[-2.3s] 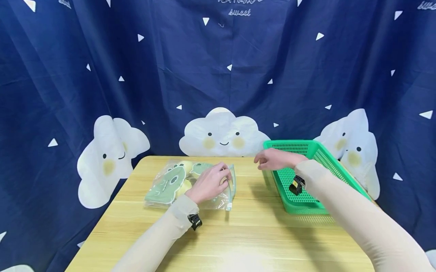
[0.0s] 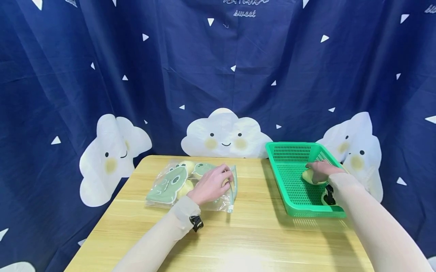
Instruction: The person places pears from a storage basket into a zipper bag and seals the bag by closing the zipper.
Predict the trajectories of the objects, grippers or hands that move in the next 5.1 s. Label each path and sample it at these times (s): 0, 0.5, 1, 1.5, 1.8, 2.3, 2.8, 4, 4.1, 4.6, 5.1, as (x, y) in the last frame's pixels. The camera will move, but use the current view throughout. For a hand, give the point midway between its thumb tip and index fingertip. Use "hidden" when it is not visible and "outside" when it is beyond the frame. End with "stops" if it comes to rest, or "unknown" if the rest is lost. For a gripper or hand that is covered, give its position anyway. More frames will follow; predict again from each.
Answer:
yellow pear: (313, 176) (311, 176) (305, 175) (297, 169) (290, 165) (281, 160) (271, 160) (247, 178) (247, 179) (241, 185) (229, 189)
right hand: (311, 174) (310, 175) (301, 174) (293, 170) (286, 167) (278, 162) (267, 160) (239, 177) (239, 180) (230, 184) (221, 185)

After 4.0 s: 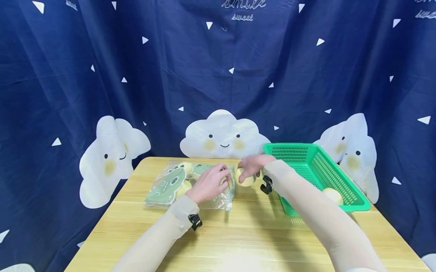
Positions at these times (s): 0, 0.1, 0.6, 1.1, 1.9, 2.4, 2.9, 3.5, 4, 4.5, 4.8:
yellow pear: (246, 178) (245, 179) (239, 185) (228, 188) hidden hidden (193, 186) stops
right hand: (238, 177) (238, 180) (229, 185) (220, 185) unknown

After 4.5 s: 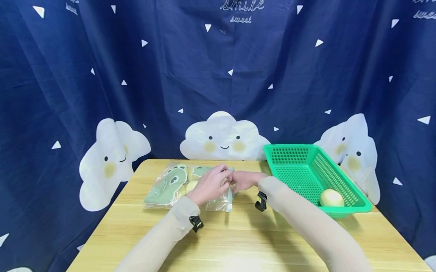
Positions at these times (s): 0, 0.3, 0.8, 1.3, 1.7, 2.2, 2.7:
right hand: (228, 191) (234, 187) (248, 183) (262, 181) (272, 181) (286, 178) (297, 177)

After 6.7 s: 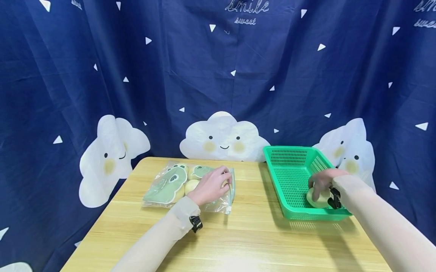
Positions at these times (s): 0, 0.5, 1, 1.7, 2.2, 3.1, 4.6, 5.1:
yellow pear: (318, 197) (307, 186) (293, 175) (267, 171) (253, 172) (239, 185) hidden hidden
right hand: (312, 195) (300, 186) (286, 176) (261, 172) (245, 173) (230, 183) unknown

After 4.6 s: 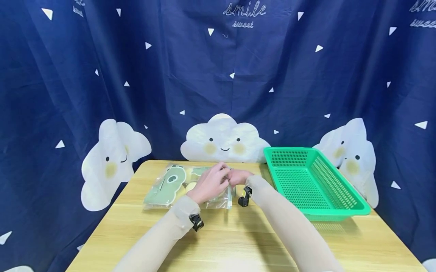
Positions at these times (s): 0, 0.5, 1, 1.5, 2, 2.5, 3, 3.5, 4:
left hand: (227, 180) (227, 181) (226, 182) (228, 185) (231, 184) (232, 187) (232, 193) (228, 207) unknown

